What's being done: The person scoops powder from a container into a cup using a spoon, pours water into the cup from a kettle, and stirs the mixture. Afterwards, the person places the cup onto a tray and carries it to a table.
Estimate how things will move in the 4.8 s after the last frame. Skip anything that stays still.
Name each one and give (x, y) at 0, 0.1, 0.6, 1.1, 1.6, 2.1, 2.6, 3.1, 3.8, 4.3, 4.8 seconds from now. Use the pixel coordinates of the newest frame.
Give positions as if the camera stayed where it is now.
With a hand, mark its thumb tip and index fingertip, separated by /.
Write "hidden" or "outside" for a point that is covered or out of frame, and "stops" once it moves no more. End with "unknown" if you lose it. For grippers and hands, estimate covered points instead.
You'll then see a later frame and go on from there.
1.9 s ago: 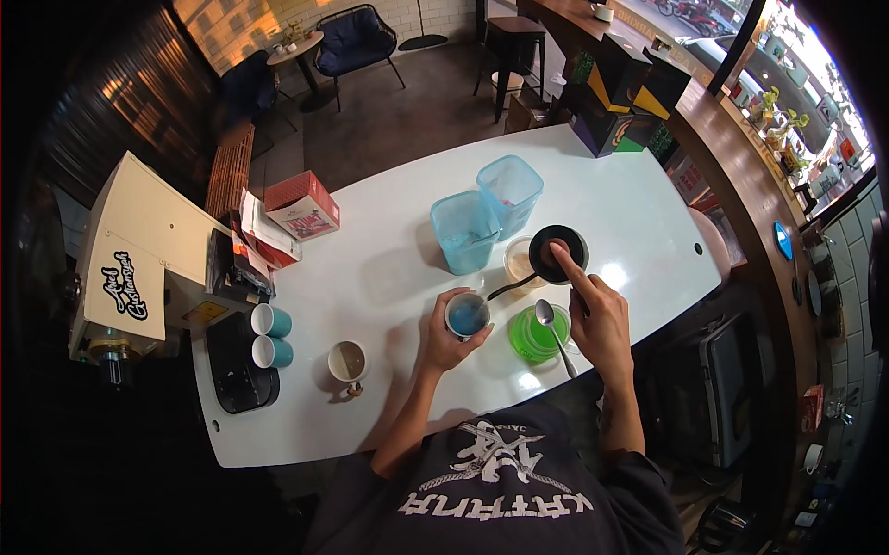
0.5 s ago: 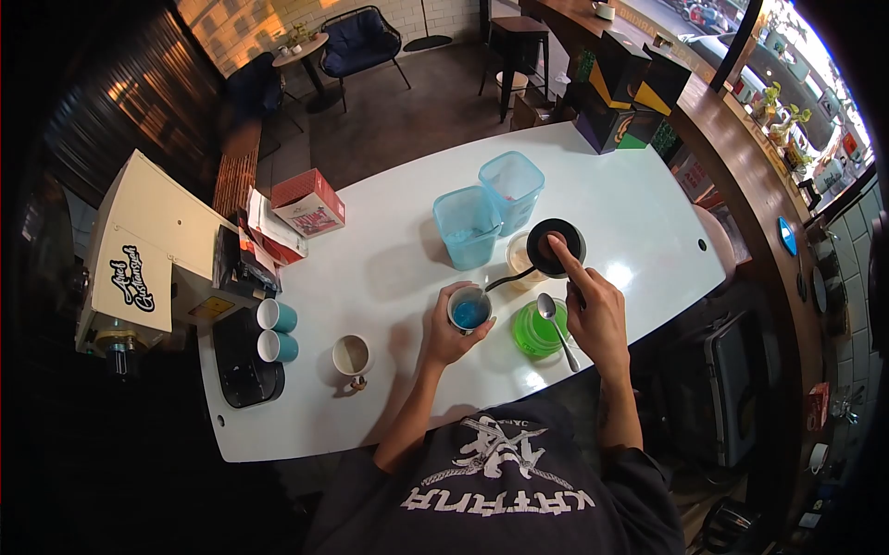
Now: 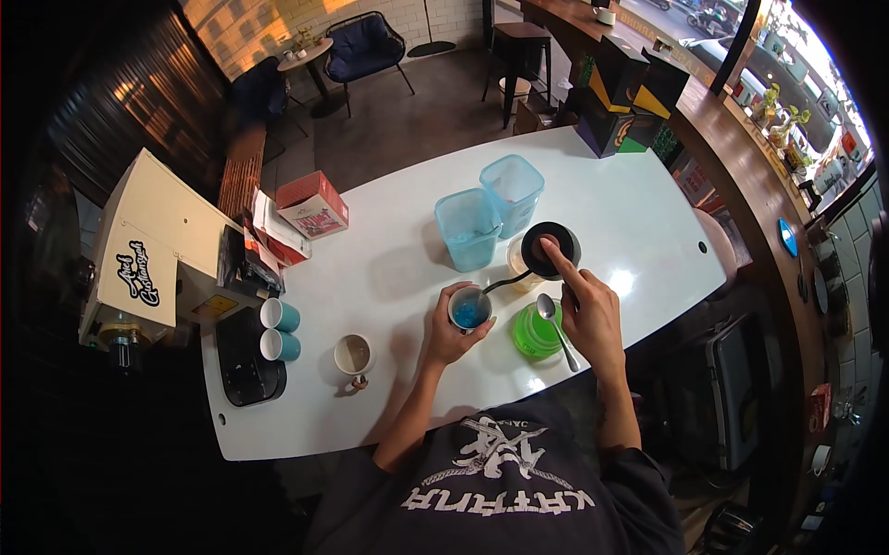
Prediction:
black gooseneck kettle: (550, 251) (550, 253) (552, 256) (547, 255) (550, 255) (592, 243) (635, 274) (631, 277) (637, 274) stops
metal spoon: (557, 330) (557, 330) (557, 330) (557, 330) (557, 330) (557, 330) (557, 330) (557, 330) (559, 330) (567, 323) (558, 293)
right hand: (570, 296)/(550, 238) (569, 298)/(551, 239) (562, 301)/(550, 242) (561, 297)/(545, 240) (567, 295)/(559, 234) (602, 280)/(618, 226) (638, 297)/(657, 258) (630, 300)/(654, 267) (563, 348)/(584, 332) (578, 336)/(585, 331) (573, 305)/(578, 307)

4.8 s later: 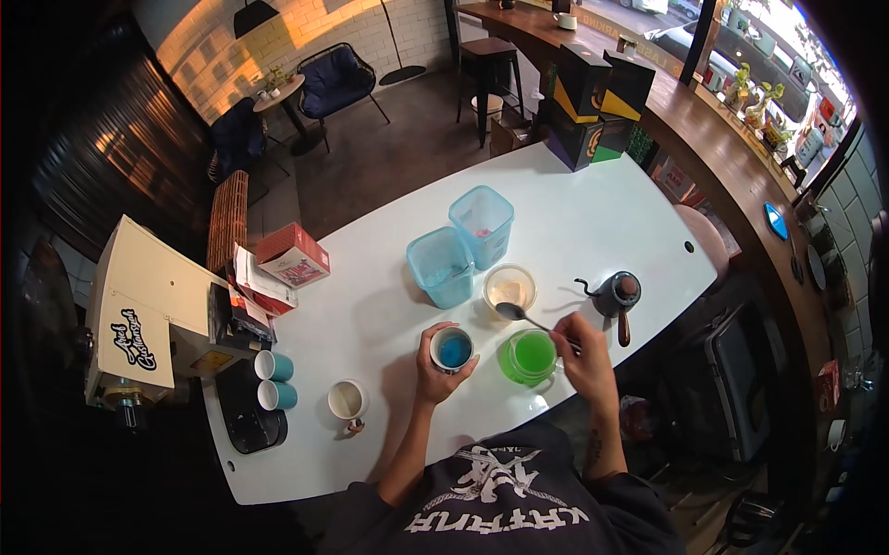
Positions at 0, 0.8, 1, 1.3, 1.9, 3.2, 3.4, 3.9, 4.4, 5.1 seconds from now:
metal spoon: (536, 325) (463, 345) (462, 346) (461, 344) (454, 341) (452, 338) (452, 349) (450, 338) (456, 339) (456, 343)
right hand: (552, 335)/(558, 336) (470, 347)/(474, 346) (466, 348)/(469, 346) (466, 346)/(464, 343) (460, 343)/(458, 340) (457, 339)/(454, 337) (458, 351)/(455, 347) (454, 337)/(452, 335) (460, 341)/(459, 338) (464, 349)/(458, 343)

